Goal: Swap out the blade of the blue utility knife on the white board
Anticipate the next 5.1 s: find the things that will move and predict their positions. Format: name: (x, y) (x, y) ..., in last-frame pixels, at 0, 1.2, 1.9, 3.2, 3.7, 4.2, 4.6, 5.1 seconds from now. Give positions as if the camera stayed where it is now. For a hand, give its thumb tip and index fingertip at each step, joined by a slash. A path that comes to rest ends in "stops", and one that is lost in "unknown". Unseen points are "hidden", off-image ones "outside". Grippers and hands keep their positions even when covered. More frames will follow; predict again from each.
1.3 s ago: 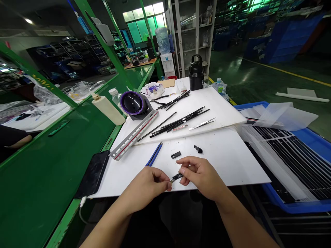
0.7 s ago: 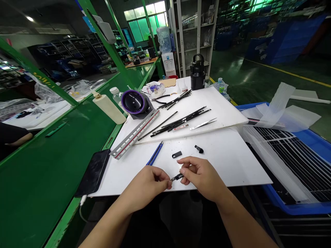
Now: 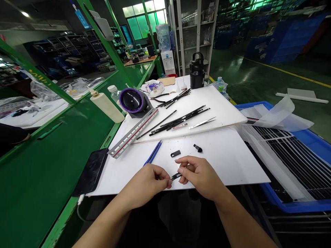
metal knife blade: (172, 178) (165, 167) (164, 166) (165, 170) (165, 180) hidden hidden hidden
black blade slider: (177, 176) (176, 169) (176, 166) (171, 171) (170, 184) (177, 191) (172, 187) (168, 183)
left hand: (169, 182)/(170, 188) (158, 172)/(164, 169) (156, 171)/(162, 167) (157, 176)/(164, 171) (156, 192)/(160, 184) (157, 195)/(161, 188) (156, 195)/(162, 187) (156, 192)/(162, 183)
right hand: (179, 169)/(175, 163) (179, 164)/(177, 160) (177, 168)/(176, 161) (173, 170)/(176, 170) (168, 184)/(169, 177) (169, 186)/(169, 178) (167, 189)/(166, 181) (168, 184)/(169, 178)

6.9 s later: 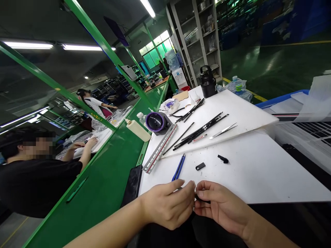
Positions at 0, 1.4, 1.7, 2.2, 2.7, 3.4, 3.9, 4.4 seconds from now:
blue utility knife: (179, 168) (177, 167) (178, 169) (177, 177) (164, 162) (159, 160) (163, 160) (175, 160)
left hand: (191, 206)/(194, 197) (177, 166)/(175, 168) (177, 173)/(177, 174) (179, 179)/(179, 176) (164, 157)/(165, 154) (160, 155)/(159, 153) (166, 153)/(164, 152) (176, 155)/(174, 153)
right hand: (199, 193)/(200, 191) (206, 177)/(210, 180) (207, 178)/(212, 179) (207, 175)/(212, 177) (207, 178)/(212, 179) (208, 178)/(213, 180) (210, 176)/(214, 177) (208, 175)/(213, 178)

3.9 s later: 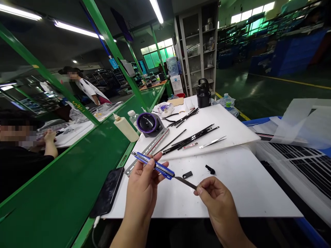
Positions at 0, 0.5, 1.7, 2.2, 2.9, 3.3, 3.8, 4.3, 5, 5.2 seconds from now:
blue utility knife: (154, 165) (166, 168) (177, 172) (183, 175) (179, 173) (186, 177) (183, 177) (185, 176) (189, 177) (189, 178)
metal knife blade: (186, 183) (185, 180) (184, 177) (186, 177) (183, 176) (186, 177) (182, 176) (182, 174) (181, 167) (180, 166)
left hand: (156, 158)/(154, 156) (167, 161)/(165, 159) (176, 166)/(177, 161) (182, 173)/(186, 167) (178, 168)/(181, 163) (182, 173)/(187, 168) (180, 173)/(185, 168) (181, 173)/(187, 170) (188, 176)/(193, 171) (188, 177)/(193, 172)
right hand: (198, 187)/(201, 188) (196, 185)/(200, 189) (196, 183)/(201, 184) (198, 182)/(198, 186) (196, 180)/(192, 187) (197, 182)/(191, 182) (194, 189)/(185, 176) (192, 187)/(183, 181) (194, 186)/(185, 187) (194, 186)/(185, 187)

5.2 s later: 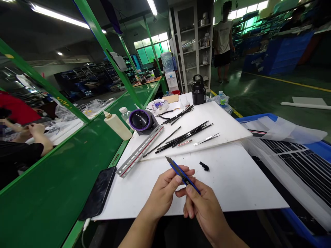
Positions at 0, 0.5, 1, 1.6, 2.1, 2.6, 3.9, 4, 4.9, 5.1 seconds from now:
blue utility knife: (183, 176) (183, 175) (159, 172) (164, 172) (167, 173) (154, 190) (161, 181) (164, 182) (170, 176) (172, 175)
metal knife blade: (173, 165) (173, 166) (163, 166) (152, 166) (155, 166) (140, 183) (150, 170) (154, 169) (160, 161) (165, 163)
black blade slider: (185, 180) (185, 178) (176, 176) (167, 173) (171, 175) (159, 194) (164, 185) (167, 186) (174, 183) (177, 185)
black knife end cap: (204, 166) (204, 166) (205, 165) (188, 182) (188, 184) (178, 199) (178, 198) (180, 199) (183, 199) (184, 197)
left hand: (181, 176)/(187, 170) (186, 179)/(188, 167) (164, 171)/(163, 162) (163, 170)/(163, 163) (168, 169)/(167, 163) (156, 186)/(155, 177) (162, 177)/(164, 170) (165, 176)/(167, 170) (174, 175)/(174, 166) (178, 178)/(175, 165)
right hand: (187, 184)/(179, 185) (186, 181)/(179, 182) (200, 170)/(201, 160) (186, 188)/(185, 181) (185, 188)/(185, 180) (179, 199)/(178, 196) (181, 201)/(175, 187) (182, 203)/(175, 186) (184, 200)/(177, 184) (185, 198)/(178, 183)

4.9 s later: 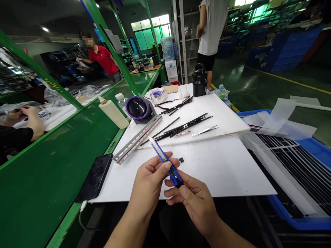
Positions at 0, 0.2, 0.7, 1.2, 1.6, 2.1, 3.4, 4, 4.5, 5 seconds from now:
blue utility knife: (167, 163) (169, 162) (165, 166) (166, 173) (168, 176) (171, 181) (180, 172) (171, 175) stops
metal knife blade: (157, 149) (162, 151) (161, 152) (163, 153) (165, 155) (171, 156) (182, 157) (181, 162) (181, 162) hidden
black knife end cap: (179, 185) (180, 183) (177, 188) hidden hidden hidden hidden (200, 177) stops
black blade case cap: (181, 160) (181, 160) (181, 160) (181, 160) (181, 160) (181, 160) (137, 157) (137, 161) (138, 163) (143, 163)
clear plastic blade case: (183, 134) (183, 134) (183, 134) (183, 134) (183, 134) (183, 134) (183, 134) (183, 134) (179, 138) (154, 157)
left hand: (171, 162)/(171, 154) (175, 165)/(172, 153) (173, 167)/(172, 156) (172, 167)/(176, 167) (173, 169)/(175, 165) (178, 179)/(182, 173) (132, 165)/(135, 157) (123, 165)/(136, 161) (126, 164)/(137, 161) (134, 164)/(143, 160)
right hand: (180, 186)/(174, 171) (181, 184)/(175, 169) (177, 191)/(171, 174) (170, 194)/(169, 177) (170, 195)/(169, 178) (177, 191)/(168, 197) (190, 163)/(187, 165) (177, 139)/(174, 138) (171, 140)/(169, 140) (143, 160)/(140, 159)

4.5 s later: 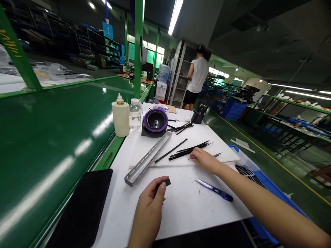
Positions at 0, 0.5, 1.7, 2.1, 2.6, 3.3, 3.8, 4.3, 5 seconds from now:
black blade case cap: (167, 182) (173, 182) (181, 187) (178, 192) (179, 193) (179, 205) (170, 202) (167, 200) (179, 197)
clear plastic blade case: (192, 158) (180, 175) (195, 193) (193, 189) (196, 181) (196, 188) (192, 182) (192, 176) (194, 180)
left hand: (165, 181)/(167, 179) (172, 182)/(171, 178) (179, 183)/(178, 184) (184, 186)/(186, 189) (183, 187)/(186, 195) (193, 195)/(188, 197) (185, 188)/(181, 194) (180, 184)/(177, 187) (187, 186)/(183, 183)
right hand: (193, 159)/(191, 159) (185, 177)/(180, 176) (194, 178)/(189, 180) (187, 180)/(185, 184) (195, 182)/(195, 186) (194, 186)/(190, 193) (197, 191)/(189, 188) (196, 177)/(195, 174) (200, 177)/(197, 176)

